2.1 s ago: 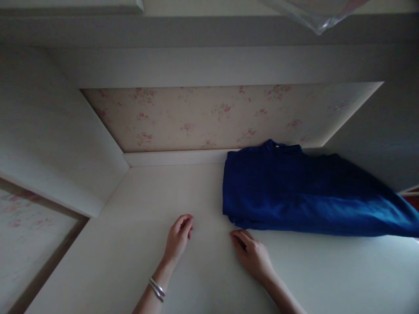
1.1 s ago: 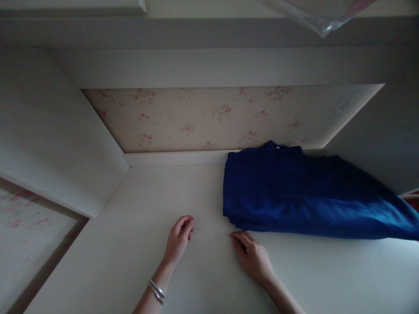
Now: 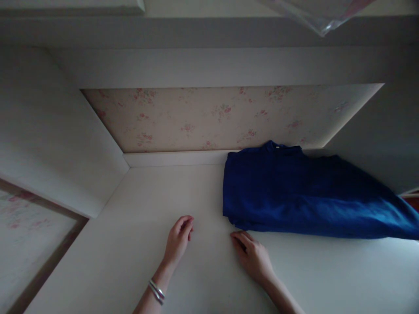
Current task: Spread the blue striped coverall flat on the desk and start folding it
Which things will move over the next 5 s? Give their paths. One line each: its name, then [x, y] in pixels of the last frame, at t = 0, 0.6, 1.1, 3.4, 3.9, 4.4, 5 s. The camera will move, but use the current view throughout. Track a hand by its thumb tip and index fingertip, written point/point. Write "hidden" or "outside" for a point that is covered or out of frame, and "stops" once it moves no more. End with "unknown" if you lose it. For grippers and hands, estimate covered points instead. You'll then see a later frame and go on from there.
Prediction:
blue coverall with two short reflective stripes: hidden hidden hidden [172, 281] [174, 279] [172, 279] [163, 252]
right hand: [235, 239]/[229, 237] [236, 239]/[229, 238] [238, 243]/[232, 243] [265, 237]/[266, 222] [247, 232]/[243, 228] [224, 265]/[216, 249] [187, 226]/[187, 207]

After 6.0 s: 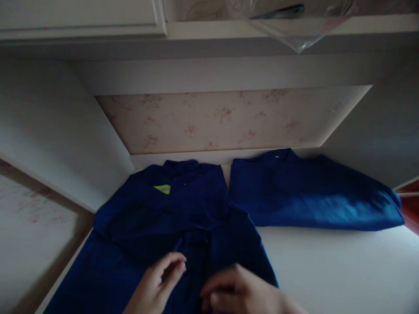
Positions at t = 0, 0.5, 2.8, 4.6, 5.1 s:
blue coverall with two short reflective stripes: [174, 244] [176, 238] [178, 267] [173, 264] [175, 267]
left hand: [182, 267]/[189, 266] [180, 233]/[177, 217] [128, 230]/[138, 219] outside unknown
right hand: [209, 300]/[200, 296] [232, 186]/[238, 185] [244, 127]/[244, 123] [241, 311]/[237, 313] outside

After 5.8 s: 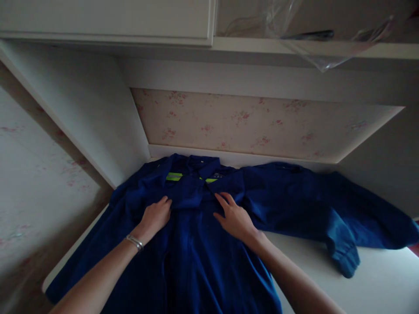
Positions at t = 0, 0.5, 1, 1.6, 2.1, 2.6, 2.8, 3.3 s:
blue coverall with two short reflective stripes: [183, 240] [179, 237] [187, 237] [197, 230] [193, 217] stops
left hand: [168, 207]/[171, 201] [99, 190]/[103, 191] unknown
right hand: [217, 218]/[213, 200] [238, 193]/[231, 187] [256, 221]/[240, 200] [315, 220]/[318, 219] [259, 203]/[260, 212] [243, 172]/[243, 173] [256, 173]/[256, 168] [276, 169]/[278, 169]

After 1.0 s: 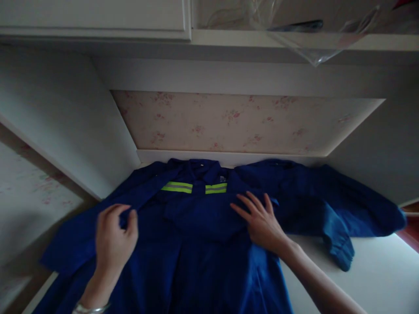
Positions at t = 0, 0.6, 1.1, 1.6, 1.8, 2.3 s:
blue coverall with two short reflective stripes: [183, 249] [194, 239] [188, 227] stops
right hand: [254, 224]/[236, 203] [311, 217]/[313, 216] [255, 205]/[257, 215] [237, 173]/[238, 173] [250, 173]/[251, 167] [270, 167]/[272, 166]

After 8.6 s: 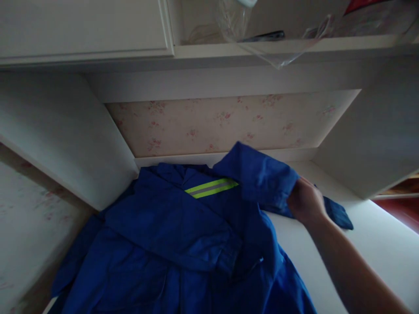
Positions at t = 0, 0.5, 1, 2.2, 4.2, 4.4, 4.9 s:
blue coverall with long reflective chest stripe: [190, 244] [190, 234] [176, 231] [178, 230] [185, 235] stops
right hand: [284, 179]/[282, 180] [262, 169]/[268, 182] [182, 169]/[185, 171] [195, 156]/[192, 149] [257, 250]/[246, 245] [258, 249]/[246, 247] [256, 246]/[245, 244]

